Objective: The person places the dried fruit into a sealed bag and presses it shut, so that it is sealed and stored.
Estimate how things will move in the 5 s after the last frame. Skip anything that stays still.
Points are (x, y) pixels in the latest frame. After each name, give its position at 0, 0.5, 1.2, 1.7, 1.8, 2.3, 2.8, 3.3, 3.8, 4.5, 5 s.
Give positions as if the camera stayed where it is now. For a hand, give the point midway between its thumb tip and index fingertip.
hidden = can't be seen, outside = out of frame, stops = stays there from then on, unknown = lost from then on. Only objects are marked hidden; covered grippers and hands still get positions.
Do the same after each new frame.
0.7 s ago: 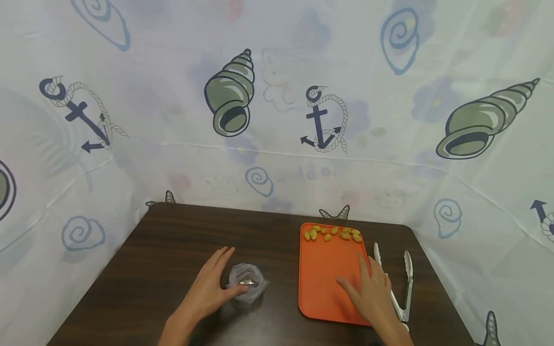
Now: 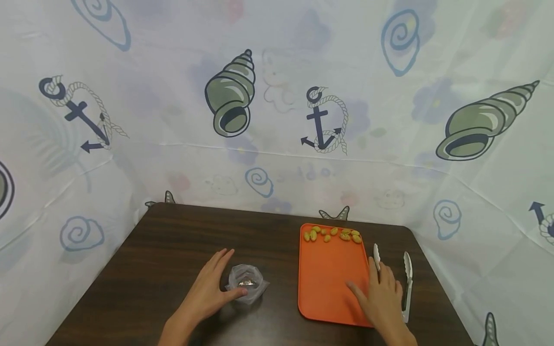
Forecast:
left hand: (234, 268) (235, 270) (237, 277) stops
right hand: (353, 270) (360, 272) (370, 277) (378, 279) (380, 278) (382, 279) (386, 281) (387, 281) (391, 279) (397, 282) (395, 281)

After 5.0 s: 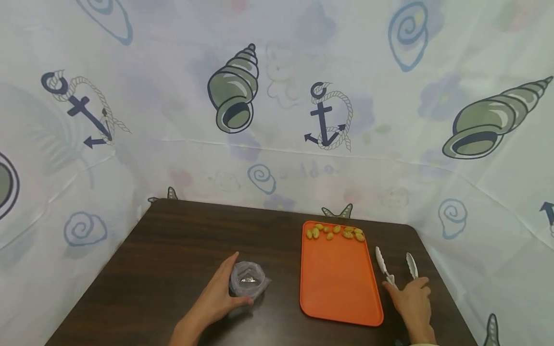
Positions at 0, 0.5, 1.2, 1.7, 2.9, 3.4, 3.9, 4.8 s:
white and metal tongs: (403, 281) (400, 275) (391, 267) (383, 268) (366, 267) (359, 264) (354, 263) (351, 259)
right hand: (399, 281) (390, 277) (381, 266) (372, 267) (357, 267) (350, 267) (346, 266) (342, 264)

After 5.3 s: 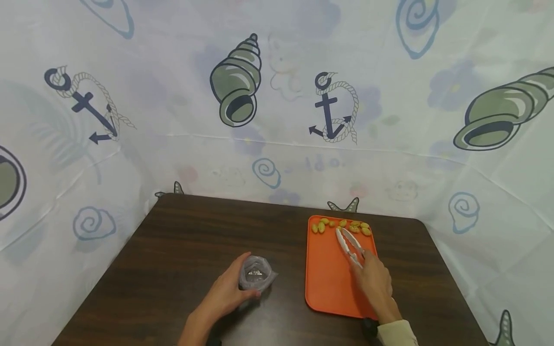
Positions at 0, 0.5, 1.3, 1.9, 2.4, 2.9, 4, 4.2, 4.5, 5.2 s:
white and metal tongs: (359, 256) (363, 260) (357, 257) (355, 256) (352, 258) (350, 261) (339, 267) (335, 267) (329, 268) (311, 275)
small yellow-green dried fruit: (339, 231) (340, 234) (336, 232) (332, 229) (327, 229) (320, 230) (300, 237) (295, 239) (288, 244) (269, 256)
right hand: (351, 257) (354, 263) (348, 258) (345, 260) (342, 262) (338, 263) (327, 266) (323, 267) (317, 269) (302, 277)

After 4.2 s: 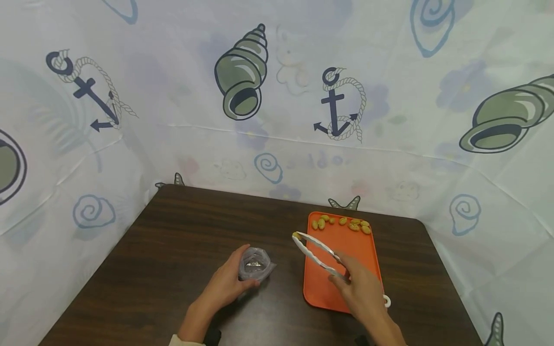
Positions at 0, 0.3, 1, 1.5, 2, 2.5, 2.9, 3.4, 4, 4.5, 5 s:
white and metal tongs: (335, 265) (329, 266) (310, 272) (303, 276) (300, 277) (309, 272) (317, 270) (324, 268) (335, 263) (339, 261) (341, 258)
small yellow-green dried fruit: (296, 235) (288, 240) (269, 252) (260, 258) (251, 265) (250, 270) stops
right hand: (323, 264) (317, 266) (302, 274) (294, 277) (293, 276) (301, 272) (308, 270) (314, 267) (324, 260) (329, 259) (333, 258)

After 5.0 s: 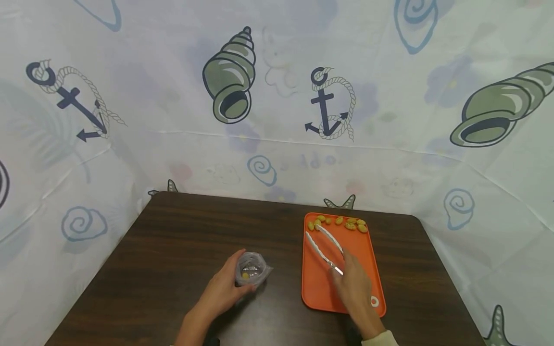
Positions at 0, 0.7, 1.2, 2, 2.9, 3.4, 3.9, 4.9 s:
white and metal tongs: (338, 259) (339, 253) (340, 250) (339, 248) (342, 246) (344, 250) (346, 254) (341, 259)
large yellow-green dried fruit: (318, 223) (318, 223) (318, 223) (318, 223) (320, 224) (321, 224) (321, 228) (311, 232)
right hand: (329, 259) (330, 252) (331, 250) (332, 249) (333, 247) (335, 251) (335, 254) (330, 259)

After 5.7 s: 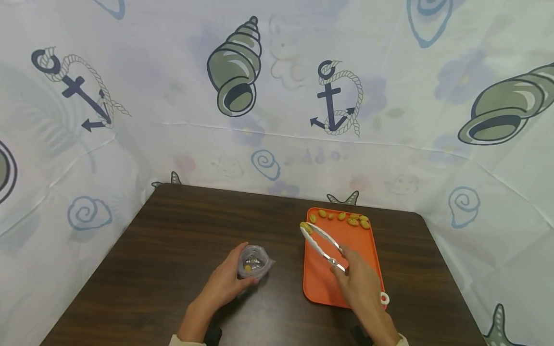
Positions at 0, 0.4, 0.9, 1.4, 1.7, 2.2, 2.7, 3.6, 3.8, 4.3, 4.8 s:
white and metal tongs: (338, 257) (333, 259) (326, 261) (317, 264) (312, 266) (305, 268) (300, 270) (292, 273) (296, 271) (306, 267) (316, 266)
large yellow-green dried fruit: (306, 228) (300, 229) (292, 231) (281, 236) (276, 239) (269, 243) (265, 247) (260, 253) (256, 265) stops
right hand: (326, 256) (322, 258) (315, 261) (307, 265) (303, 266) (298, 269) (293, 271) (287, 273) (290, 270) (299, 268) (308, 266)

